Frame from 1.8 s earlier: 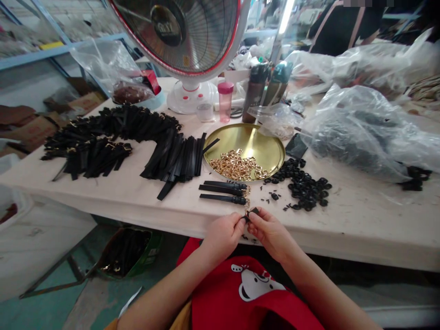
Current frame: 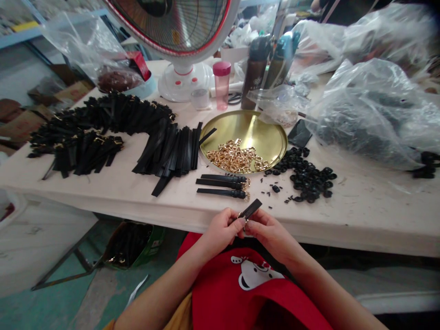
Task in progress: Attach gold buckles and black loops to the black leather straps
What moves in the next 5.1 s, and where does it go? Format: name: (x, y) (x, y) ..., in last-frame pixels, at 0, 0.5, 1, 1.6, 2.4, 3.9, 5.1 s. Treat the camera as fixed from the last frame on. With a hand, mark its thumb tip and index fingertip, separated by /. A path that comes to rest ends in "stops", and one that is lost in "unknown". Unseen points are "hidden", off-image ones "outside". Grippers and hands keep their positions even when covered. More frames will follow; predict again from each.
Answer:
black leather strap: (249, 211) (250, 215) (250, 218) (256, 209) (252, 205) (250, 196) (265, 233)
gold buckle: (243, 217) (245, 220) (244, 222) (244, 210) (245, 208) hidden hidden
left hand: (246, 220)/(242, 224) (247, 224)/(242, 229) (246, 226)/(243, 233) (251, 214)/(242, 222) (254, 213)/(241, 216) (255, 196)/(257, 199) (267, 241)/(263, 241)
right hand: (247, 222)/(245, 217) (251, 224)/(248, 219) (249, 227)/(248, 222) (255, 212)/(257, 216) (253, 203)/(255, 214) (261, 190)/(266, 197) (278, 263)/(278, 260)

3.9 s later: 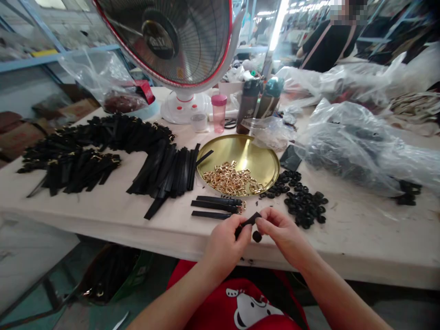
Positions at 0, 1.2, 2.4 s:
black leather strap: (246, 223) (262, 265) outside
small black loop: (257, 237) hidden outside
left hand: (250, 223)/(253, 226) (265, 275)/(260, 274) outside
right hand: (256, 217)/(261, 224) (277, 298)/(278, 294) outside

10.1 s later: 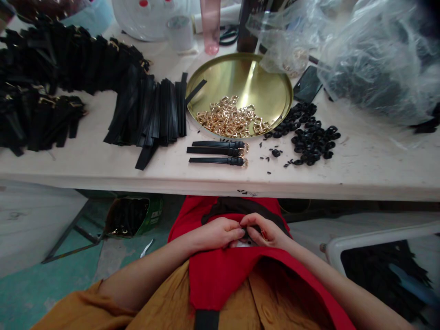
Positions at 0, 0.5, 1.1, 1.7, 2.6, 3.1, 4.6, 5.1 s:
bunch of buckled black straps: (217, 152) (217, 152) (217, 152) (217, 152) (217, 152) (217, 152) (226, 152) (51, 106)
left hand: (247, 232)/(238, 244) (248, 233)/(244, 237) (244, 234)/(237, 243) (244, 228)/(243, 235) (247, 234)/(243, 243) (245, 234)/(240, 243) (219, 152)/(217, 153) (43, 107)/(33, 92)
right hand: (248, 229)/(243, 227) (247, 221)/(243, 217) (246, 225)/(242, 221) (249, 218)/(244, 214) (248, 221)/(245, 219) (248, 221)/(243, 219) unknown

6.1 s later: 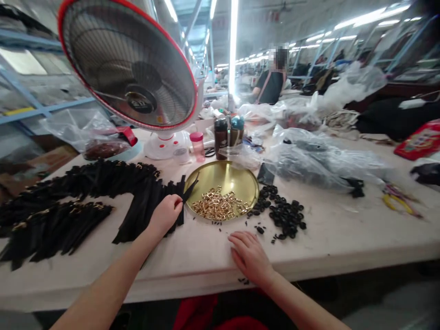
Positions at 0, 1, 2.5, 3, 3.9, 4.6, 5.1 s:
black leather strap: (187, 194) (236, 260) (240, 260) (240, 264) (247, 267) (223, 236) (222, 240)
small black loop: hidden (260, 227) (247, 245) (250, 255) (249, 264) hidden hidden
left hand: (182, 204)/(183, 204) (242, 239)/(249, 242) (239, 268)/(240, 278) (237, 275)/(240, 285) (245, 275)/(250, 285) (220, 241)/(224, 246) (222, 245)/(227, 249)
right hand: (234, 248)/(227, 238) (263, 228)/(262, 229) (251, 256)/(245, 244) (251, 254)/(248, 246) (251, 263)/(252, 264) (241, 205)/(246, 208) (240, 209)/(240, 210)

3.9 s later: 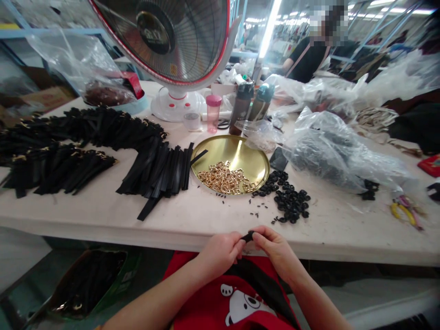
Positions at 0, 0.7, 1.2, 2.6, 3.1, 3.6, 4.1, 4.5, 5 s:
black leather strap: (247, 237) (227, 207) (227, 211) (241, 226) (246, 228) (250, 239) (250, 231) (256, 227) (254, 230)
gold buckle: hidden (246, 185) (244, 186) (239, 226) (239, 233) (242, 240) (240, 228) (249, 229) hidden
left hand: (245, 244)/(246, 253) (224, 211)/(227, 216) (227, 214)/(229, 219) (237, 231)/(239, 238) (242, 234)/(240, 243) (242, 242)/(237, 251) (248, 232)/(239, 240) (252, 234)/(249, 241) (256, 233)/(257, 237)
right hand: (253, 235)/(252, 236) (249, 183)/(252, 187) (247, 186)/(247, 187) (242, 227)/(242, 226) (244, 232)/(243, 235) (245, 241)/(247, 243) (258, 235)/(251, 237) (252, 227)/(256, 233) (285, 221)/(281, 216)

